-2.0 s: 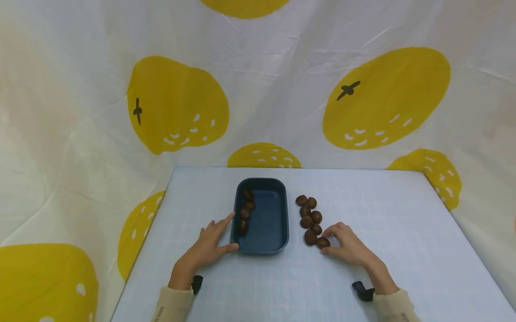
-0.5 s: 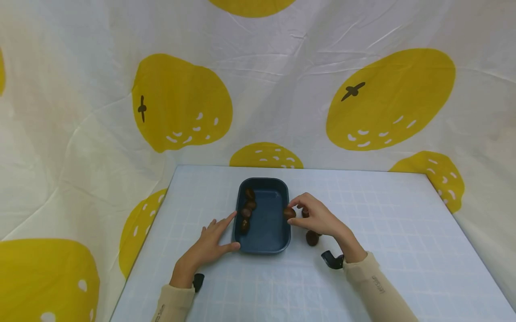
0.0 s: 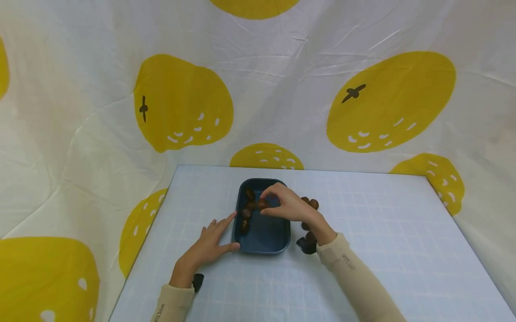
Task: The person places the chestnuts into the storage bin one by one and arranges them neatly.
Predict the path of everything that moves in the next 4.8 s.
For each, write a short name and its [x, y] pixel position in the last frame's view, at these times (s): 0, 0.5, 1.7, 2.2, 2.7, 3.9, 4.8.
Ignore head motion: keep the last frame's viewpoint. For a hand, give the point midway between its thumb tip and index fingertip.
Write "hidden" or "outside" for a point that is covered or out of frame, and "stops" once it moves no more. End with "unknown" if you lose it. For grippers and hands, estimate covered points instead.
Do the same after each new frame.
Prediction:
brown chestnut: [262, 205] [246, 215] [244, 237] stops
right hand: [260, 208] [244, 220] [242, 241] [244, 243] [244, 242] [280, 210] [321, 211]

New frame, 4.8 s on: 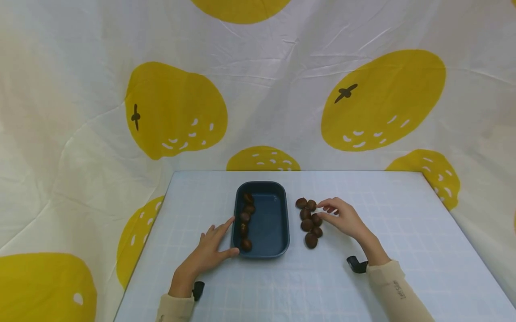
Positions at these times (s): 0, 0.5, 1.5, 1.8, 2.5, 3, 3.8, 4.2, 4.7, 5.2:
brown chestnut: [317, 232] [317, 232] [320, 236] [321, 237] [317, 224] [294, 200] [255, 186] [255, 192] [259, 196] [259, 197]
right hand: [319, 212] [319, 232] [321, 240] [321, 241] [319, 228] [293, 205] [254, 188] [254, 194] [257, 198] [257, 197]

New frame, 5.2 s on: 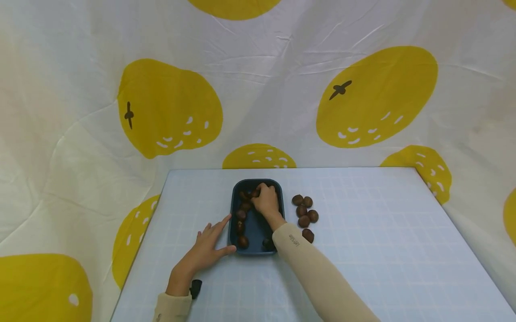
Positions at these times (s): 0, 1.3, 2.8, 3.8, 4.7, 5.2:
brown chestnut: [313, 216] [313, 216] [313, 215] [314, 214] [305, 198] [284, 185]
right hand: [253, 194] [289, 188] [313, 218] [314, 217] [303, 200] [282, 187]

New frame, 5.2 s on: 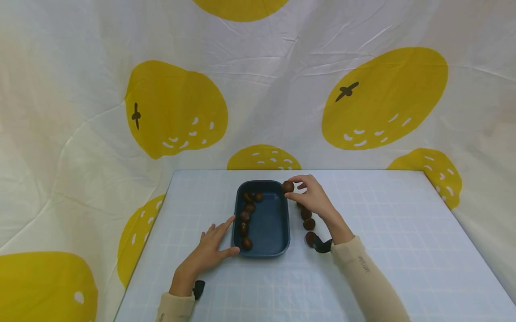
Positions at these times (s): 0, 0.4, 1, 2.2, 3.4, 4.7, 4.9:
brown chestnut: [288, 187] [266, 182] [256, 189] [259, 202] stops
right hand: [286, 189] [263, 184] [254, 190] [259, 204] [267, 185] [314, 196] [315, 198]

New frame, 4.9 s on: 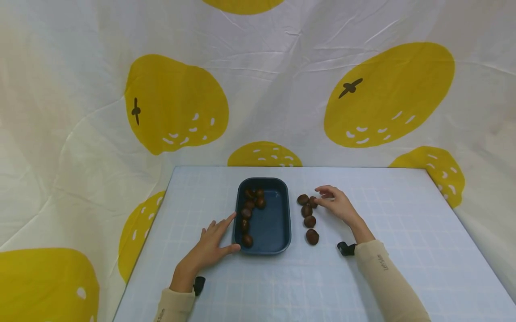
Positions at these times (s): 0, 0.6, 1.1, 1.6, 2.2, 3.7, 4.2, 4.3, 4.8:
brown chestnut: [313, 202] [313, 202] [314, 202] [315, 199] [304, 194] [254, 199] [254, 207] stops
right hand: [316, 196] [313, 205] [313, 204] [314, 203] [302, 197] [251, 202] [252, 210] stops

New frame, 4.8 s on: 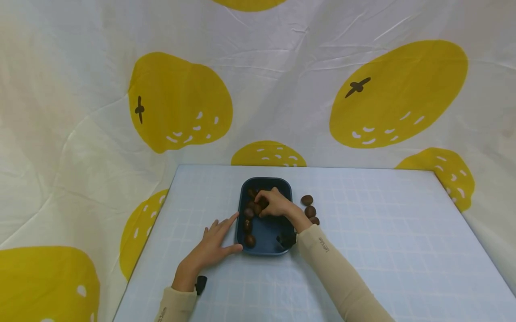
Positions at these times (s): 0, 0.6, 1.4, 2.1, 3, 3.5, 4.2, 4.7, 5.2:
brown chestnut: [307, 200] [307, 200] [307, 200] [307, 200] [307, 200] [307, 200] [307, 199] [304, 192] [289, 189]
right hand: [256, 211] [254, 202] [288, 190] [309, 193] [308, 200] [309, 200] [309, 200] [304, 194] [288, 191]

